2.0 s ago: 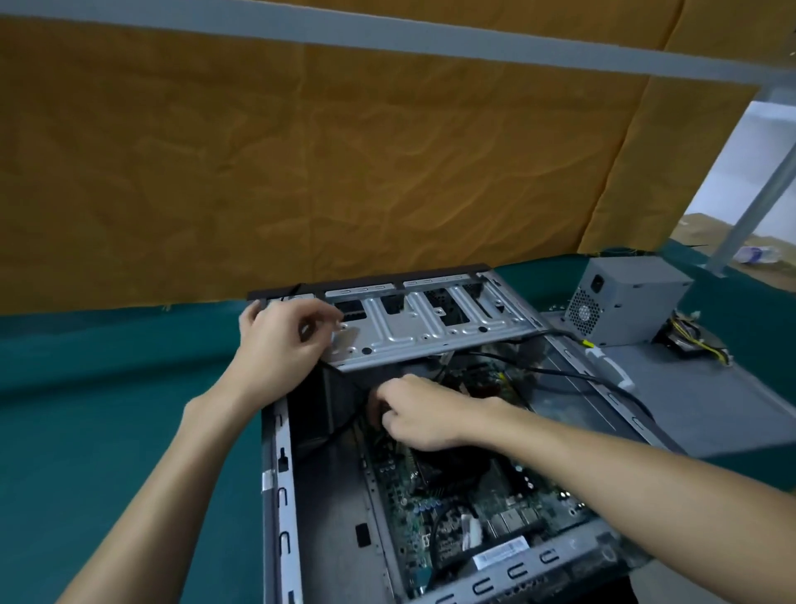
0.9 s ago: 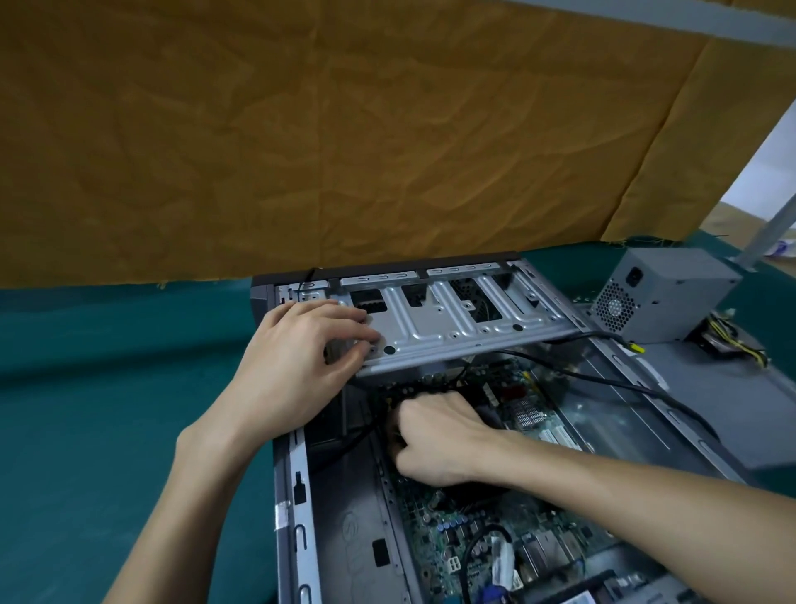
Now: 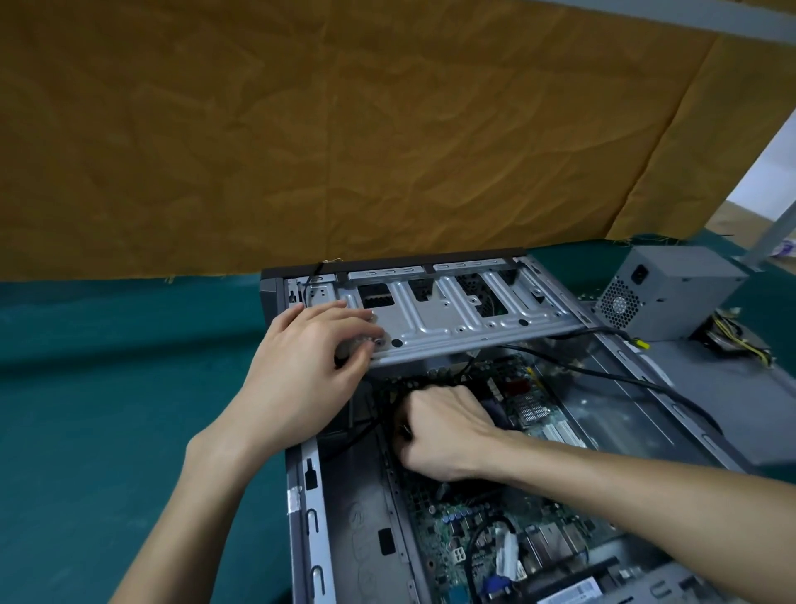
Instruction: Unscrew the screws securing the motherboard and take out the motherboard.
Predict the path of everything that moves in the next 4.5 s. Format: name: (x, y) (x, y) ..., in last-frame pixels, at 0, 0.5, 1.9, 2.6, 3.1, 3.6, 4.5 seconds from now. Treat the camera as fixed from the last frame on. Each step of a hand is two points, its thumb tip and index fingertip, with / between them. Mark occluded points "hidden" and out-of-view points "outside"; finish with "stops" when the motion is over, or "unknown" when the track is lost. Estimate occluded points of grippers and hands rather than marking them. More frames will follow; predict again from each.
left hand: (367, 337)/(386, 332) (369, 335)/(388, 332) (298, 336)/(343, 297) (324, 311)/(342, 295) (317, 315)/(341, 307) stops
right hand: (400, 438)/(421, 430) (396, 438)/(425, 430) (388, 405)/(400, 399) (371, 409)/(376, 410) (371, 405)/(375, 404) (378, 401)/(384, 402) (383, 386)/(384, 369)

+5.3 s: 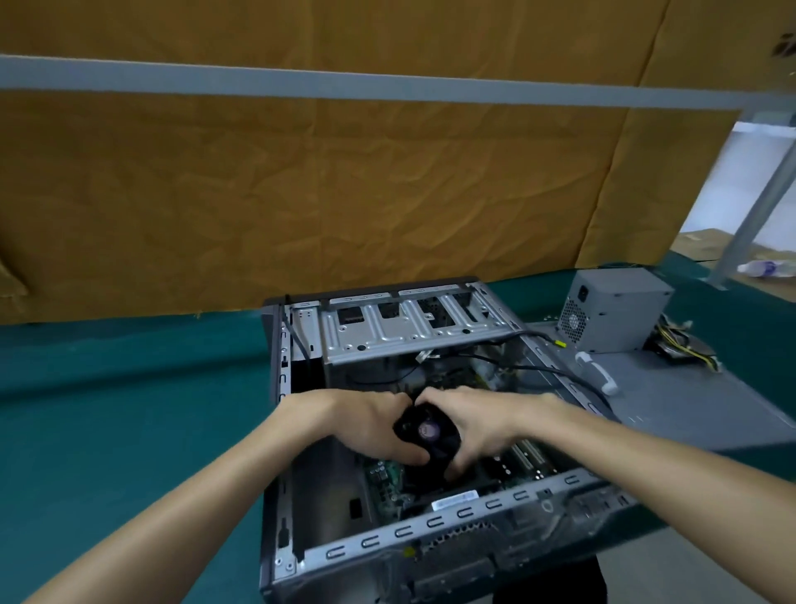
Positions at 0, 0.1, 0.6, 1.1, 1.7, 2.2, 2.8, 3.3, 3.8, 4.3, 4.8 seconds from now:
green motherboard with CPU fan: (445, 448) (443, 447) (447, 433) (449, 421) (453, 415) (454, 407) (446, 353) (448, 348) (473, 362) (445, 370) (483, 336)
black cables with yellow and orange plugs: (529, 366) (529, 366) (496, 361) (504, 363) (519, 362) (529, 355) (581, 384) hidden hidden hidden hidden
left hand: (427, 455)/(410, 418) (432, 468)/(412, 413) (453, 427)/(421, 382) (449, 383)/(413, 387) (456, 376)/(444, 358) (460, 364)/(456, 358) (442, 300)/(451, 311) (456, 288)/(463, 260) (473, 319)/(440, 277) (348, 328)/(370, 295) (400, 288)/(411, 289)
right hand: (448, 482)/(417, 406) (439, 471)/(421, 404) (496, 366)/(495, 347) (512, 351)/(526, 338) (533, 350)/(541, 339) (535, 355)/(541, 333) (545, 364)/(547, 336) (573, 330)/(556, 340) (450, 304)/(463, 325) (388, 333)/(437, 314) (508, 331)/(473, 272)

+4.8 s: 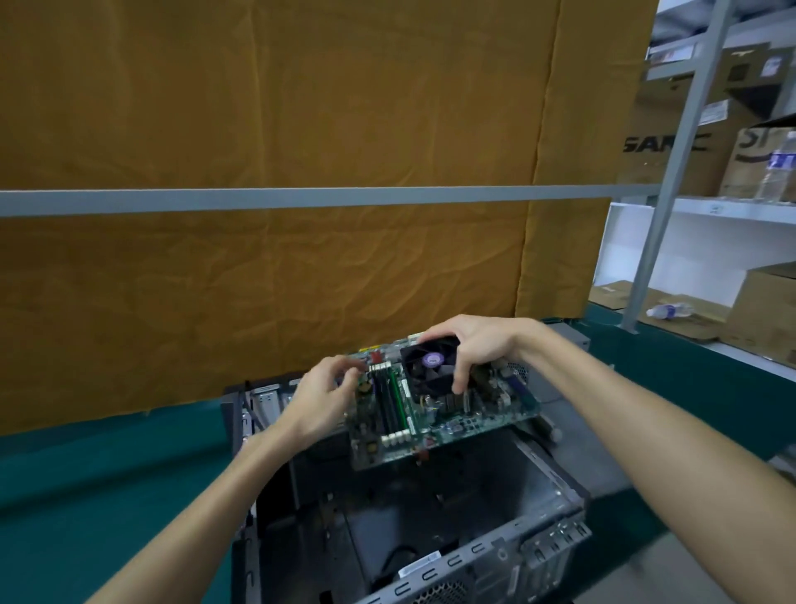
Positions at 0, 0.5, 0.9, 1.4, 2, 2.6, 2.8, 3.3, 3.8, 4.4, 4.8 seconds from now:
blue RAM stick: (379, 405) (379, 405) (379, 405) (379, 405) (379, 405) (379, 405) (379, 405) (435, 404) (515, 308) (534, 337) (538, 335)
left hand: (355, 365)/(365, 364) (360, 373)/(377, 364) (381, 381)/(390, 382) (386, 389)/(394, 383) (385, 389)/(378, 364) (385, 388)/(375, 364) (382, 386)/(381, 363) (374, 372)/(377, 371) (435, 338)/(433, 325) (431, 342)/(433, 324) (421, 348)/(418, 321)
right hand: (453, 394)/(418, 344) (407, 379)/(448, 358) (433, 367)/(433, 327) (471, 365)/(497, 346) (493, 405)/(493, 395) (490, 399)/(494, 385) (489, 405)/(495, 386) (470, 396)/(477, 380) (541, 321)/(544, 324) (544, 350)/(541, 345) (521, 350)/(527, 341)

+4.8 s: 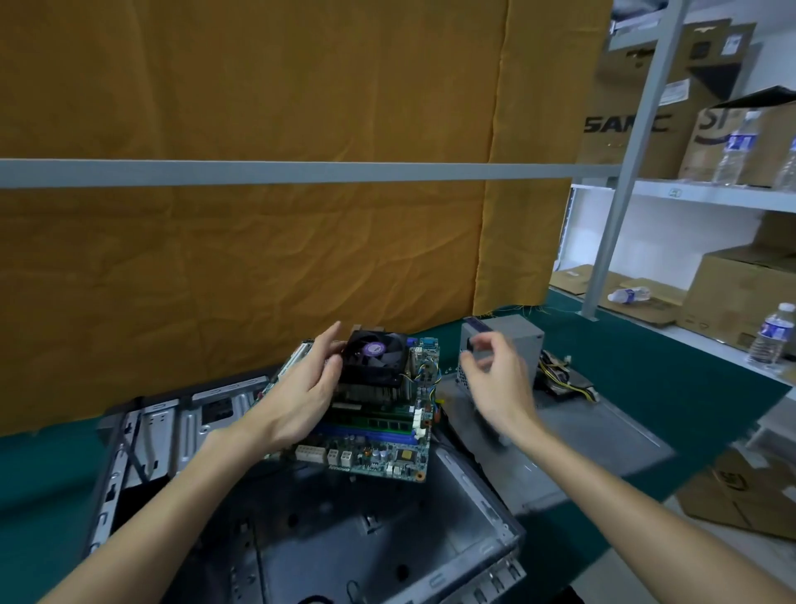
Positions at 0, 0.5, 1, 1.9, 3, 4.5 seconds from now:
green RAM stick: (369, 422) (369, 422) (369, 422) (363, 417) (499, 329) (497, 329)
left hand: (340, 355)/(341, 321) (299, 401)/(323, 374) (291, 406)/(330, 369) (298, 383)/(314, 363) (354, 343)/(360, 326) (302, 395)/(328, 366)
right hand: (462, 351)/(470, 340) (419, 413)/(434, 383) (425, 413)/(417, 413) (389, 420)/(401, 401) (519, 333)/(525, 341) (420, 404)/(435, 383)

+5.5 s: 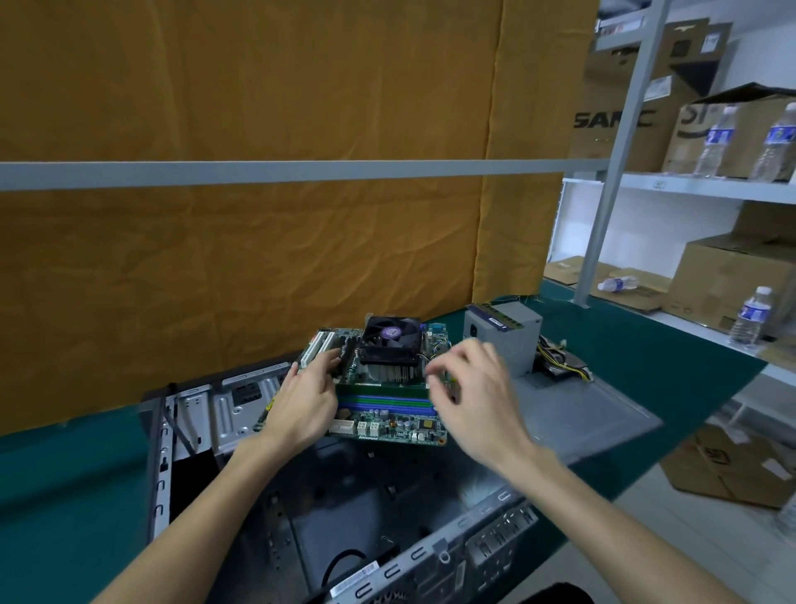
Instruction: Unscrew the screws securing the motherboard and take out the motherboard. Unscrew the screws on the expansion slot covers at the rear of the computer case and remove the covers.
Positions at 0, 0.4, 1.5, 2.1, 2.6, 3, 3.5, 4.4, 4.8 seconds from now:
green motherboard with CPU fan: (374, 381) (373, 381) (388, 374) (384, 378) (560, 372) (629, 425) (624, 423) (586, 405) (576, 400)
green RAM stick: (384, 391) (422, 305) (507, 310) stops
left hand: (321, 375)/(338, 348) (343, 327)/(351, 322) (395, 327)/(378, 305) (360, 314)/(385, 325) (505, 313)/(522, 316) (533, 378)/(542, 383) (557, 372)/(596, 352) (557, 361)/(590, 353) (557, 370)/(590, 352)
right hand: (430, 374)/(430, 362) (443, 326)/(441, 329) (524, 315)/(516, 309) (376, 365)/(385, 326) (556, 342)/(570, 304) (624, 403)/(655, 375) (630, 415)/(661, 386) (580, 397)/(616, 383) (571, 392)/(609, 376)

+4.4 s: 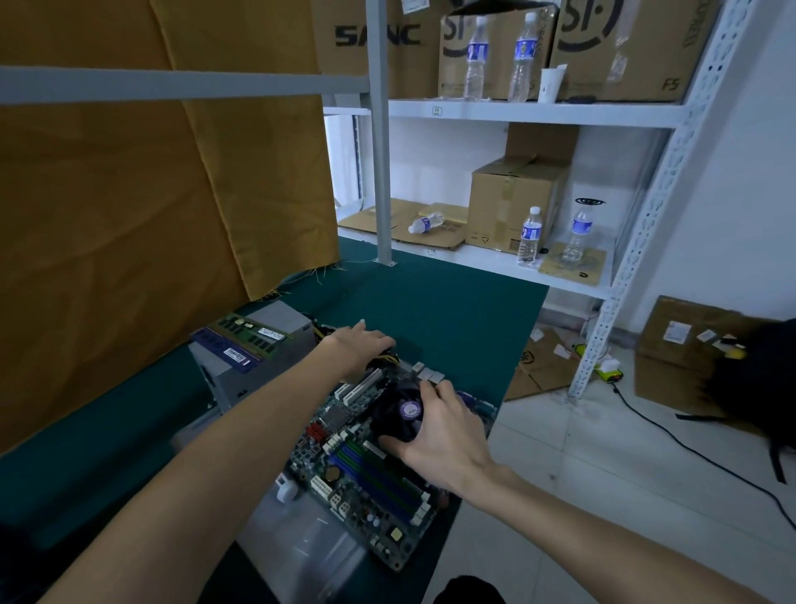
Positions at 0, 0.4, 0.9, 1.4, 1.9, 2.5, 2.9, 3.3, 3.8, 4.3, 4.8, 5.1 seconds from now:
white-handled screwdriver: (286, 487) (286, 487) (286, 487) (259, 469) (204, 471) (211, 527) (278, 477) (274, 462) hidden hidden hidden hidden
left hand: (354, 364)/(391, 338) (355, 378)/(390, 339) (266, 460)/(291, 449) (23, 602)/(86, 542) (95, 513)/(130, 472) (32, 565)/(30, 488) (78, 534)/(83, 459) (66, 546)/(81, 466) outside (63, 596)/(79, 590) (101, 593)/outside (135, 594)/(154, 578)
right hand: (374, 433)/(418, 384) (365, 424)/(410, 374) (364, 428)/(406, 370) (266, 480)/(285, 452) (211, 481)/(228, 491) (210, 523)/(233, 556) (282, 485)/(306, 485) (293, 472)/(301, 446) (81, 552)/(103, 494) outside (58, 557)/(67, 579) (175, 473)/(187, 497)

